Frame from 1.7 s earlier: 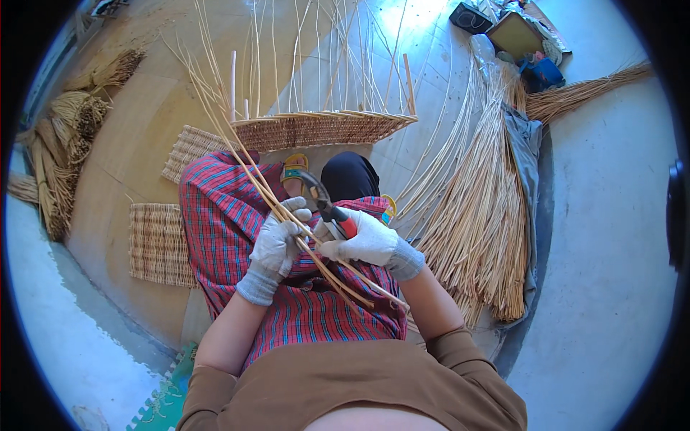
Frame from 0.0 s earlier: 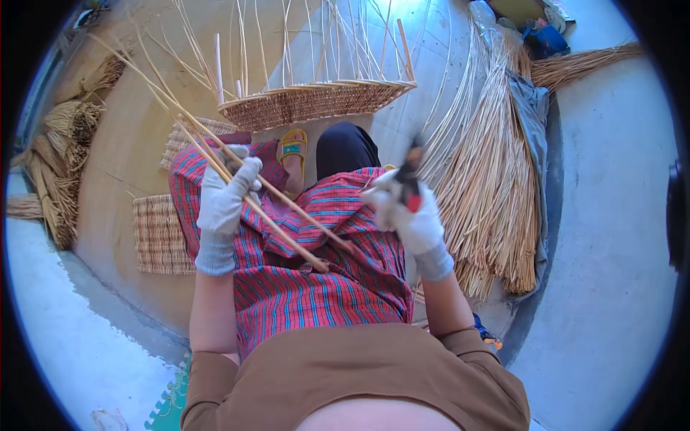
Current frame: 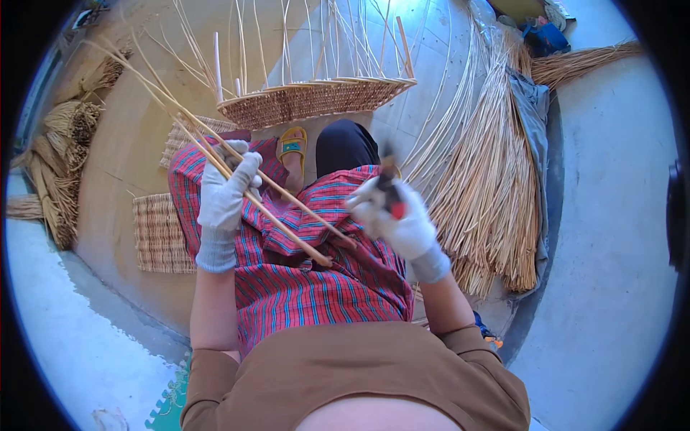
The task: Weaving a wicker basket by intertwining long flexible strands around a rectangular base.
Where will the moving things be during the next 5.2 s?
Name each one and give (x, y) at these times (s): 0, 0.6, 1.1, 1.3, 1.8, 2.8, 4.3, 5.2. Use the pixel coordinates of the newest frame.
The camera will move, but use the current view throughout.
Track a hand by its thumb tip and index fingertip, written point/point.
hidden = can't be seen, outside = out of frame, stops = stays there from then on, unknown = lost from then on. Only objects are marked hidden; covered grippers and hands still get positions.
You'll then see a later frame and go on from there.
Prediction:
red-handled pruning shears: (389, 187) (301, 233) (306, 194) (365, 171) (308, 246) (318, 199) (411, 226) (410, 216)
long wicker strand: (221, 142) (201, 131) (200, 129) (200, 137) (194, 140) (208, 149) (189, 139) (532, 219)
long wicker strand: (210, 153) (192, 155) (192, 161) (194, 166) (190, 166) (203, 163) (193, 155) (465, 220)
long wicker strand: (207, 156) (210, 149) (215, 152) (213, 158) (205, 160) (199, 167) (174, 160) (371, 167)
left hand: (255, 157)/(245, 149) (245, 152)/(232, 147) (250, 160)/(239, 153) (244, 162)/(233, 154) (231, 155)/(224, 149) (226, 172)/(237, 158) (204, 132)/(204, 134) (399, 265)/(389, 262)
right hand: (359, 210)/(362, 198) (290, 256)/(295, 234) (282, 217)/(285, 201) (313, 194)/(320, 175) (294, 259)/(300, 243) (304, 234)/(295, 227) (396, 238)/(405, 236) (519, 243)/(509, 232)

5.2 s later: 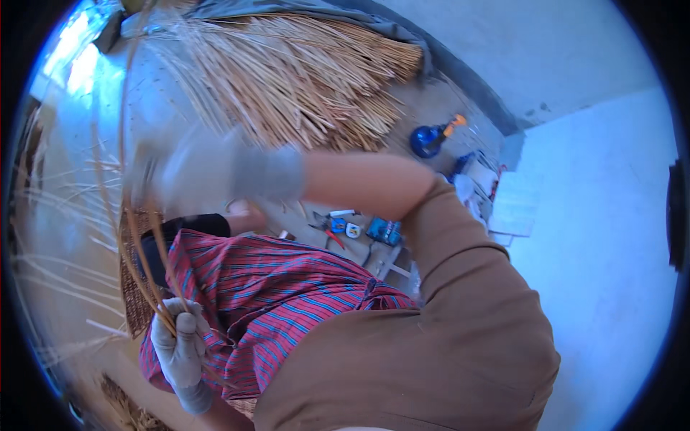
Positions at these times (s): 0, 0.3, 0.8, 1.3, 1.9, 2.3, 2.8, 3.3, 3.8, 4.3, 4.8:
woven basket base with upright stakes: (134, 275) (134, 275) (134, 275) (134, 275) (148, 247) (137, 274) (102, 304) (123, 249) (146, 251) stops
long wicker strand: (132, 162) (490, 86) (530, 106) (406, 14) (199, 112) (218, 121) (156, 176) (224, 78) (104, 217) (117, 251) (121, 262)
long wicker strand: (129, 264) (212, 185) (255, 221) (304, 195) (261, 194) (261, 194) (261, 194) (261, 194) (261, 194) (229, 326) (211, 308)
long wicker strand: (164, 253) (230, 195) (284, 226) (329, 193) (240, 268) stops
left hand: (187, 312)/(192, 311) (208, 352)/(206, 340) (218, 380)/(215, 368) (239, 340)/(246, 332) (123, 283)/(135, 273) (119, 318)/(125, 305) (116, 387)/(112, 371) (136, 313)/(133, 309) (144, 275)/(148, 273) (214, 316)/(198, 311) (196, 333)/(188, 333)
right hand: (152, 186)/(162, 180) (480, 82)/(480, 87) (460, 165)/(461, 171) (381, 40)/(379, 49) (159, 186)/(171, 209) (164, 237)/(174, 242) (159, 224)/(159, 227) (213, 54)/(206, 80) (103, 233)/(113, 235) (118, 268)/(121, 263) (122, 276)/(125, 271)

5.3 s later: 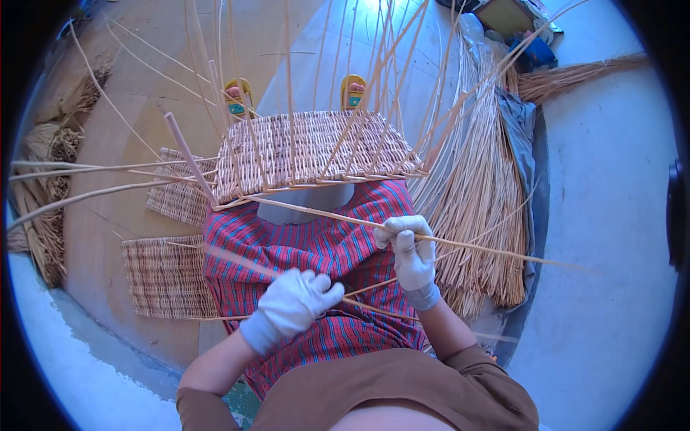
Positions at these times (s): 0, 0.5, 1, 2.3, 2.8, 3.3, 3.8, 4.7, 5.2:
long wicker strand: (420, 237) (416, 260) (414, 255) (311, 325) (327, 299) (324, 309) (327, 310) (353, 321) (383, 312)
long wicker strand: (350, 302) (321, 310) stops
left hand: (321, 303)/(330, 293) (286, 257)/(282, 244) (270, 275)/(280, 282) (265, 207)/(279, 217) (268, 205)/(282, 208) (271, 201)/(285, 203) (270, 205)/(282, 209) (272, 195)/(283, 197) (258, 196)/(273, 203)
right hand: (407, 236)/(392, 225) (386, 262)/(373, 255) (383, 253)/(370, 246) (291, 304)/(274, 302) (307, 213)/(306, 210) (281, 229)/(278, 243) (275, 224)/(267, 230) (279, 221)/(274, 225) (274, 215)/(282, 220)

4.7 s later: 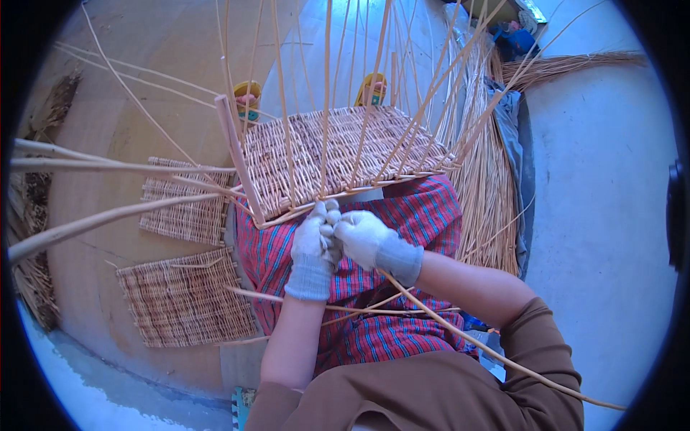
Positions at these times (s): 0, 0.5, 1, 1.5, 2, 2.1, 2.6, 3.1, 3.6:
long wicker strand: (437, 318) (467, 306) (448, 180) (464, 182) stops
left hand: (316, 200)/(331, 202) (312, 205)/(328, 210) (332, 157)/(319, 149) (329, 183)/(328, 161) (338, 188)/(353, 155) (337, 201)/(337, 165) (361, 196)/(350, 163) (347, 193)/(343, 172) (366, 188)/(367, 175)
right hand: (330, 229)/(324, 234) (345, 226)/(346, 229) (386, 177)/(385, 178) (381, 89)/(394, 53) (389, 184)/(402, 151) (366, 199)/(377, 154) (372, 168)/(362, 161) (343, 147)/(336, 159) (360, 253)/(359, 229)

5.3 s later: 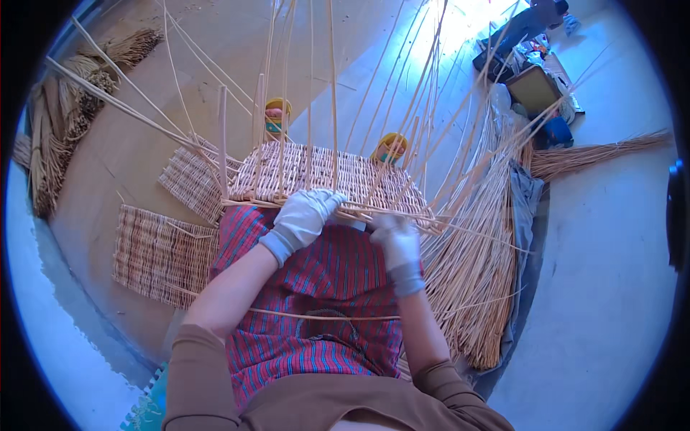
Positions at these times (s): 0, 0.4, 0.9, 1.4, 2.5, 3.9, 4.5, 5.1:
woven basket base with upright stakes: (323, 183) (330, 180) (331, 181) (331, 182) (356, 172) (338, 190) stops
long wicker strand: (426, 219) (426, 219) (426, 219) (426, 219) (460, 211) (430, 255) (436, 248) (436, 248)
long wicker strand: (383, 224) (368, 158) (449, 167) (440, 235) (467, 210) (443, 253) (442, 247) (442, 247)
long wicker strand: (356, 318) (356, 318) (356, 318) (356, 318) (356, 318) (356, 318) (356, 318) (416, 274)
left hand: (327, 210)/(337, 198) (331, 199)/(337, 191) (338, 202)/(337, 198) (329, 208)/(336, 195) (359, 190)/(365, 172) (329, 224)/(345, 203) (315, 210)/(323, 182) (302, 215)/(308, 172)
right hand: (378, 220)/(378, 213) (352, 125)/(365, 87) (372, 202)/(383, 176) (361, 192)/(360, 174) (379, 191)/(405, 167) (358, 232)/(378, 213) (301, 315)/(290, 285) (429, 284)/(429, 273)

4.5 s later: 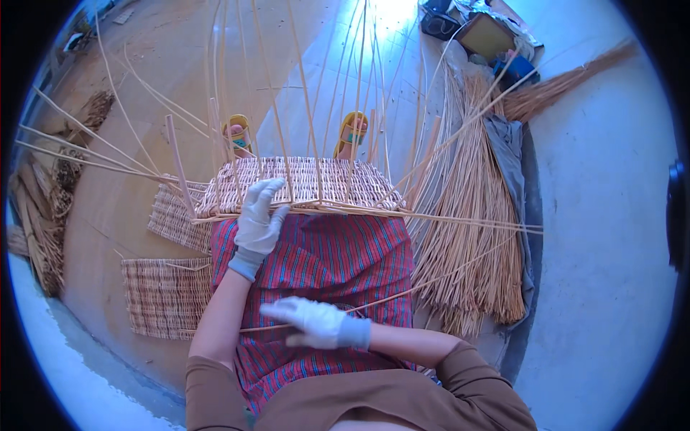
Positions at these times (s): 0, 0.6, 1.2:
long wicker strand: (383, 301) (402, 244) (407, 257)
left hand: (284, 211)/(282, 183) (275, 219)/(268, 178) (281, 218)/(266, 177)
right hand: (298, 314)/(278, 287) (417, 252)/(413, 242) (369, 249)/(360, 238)

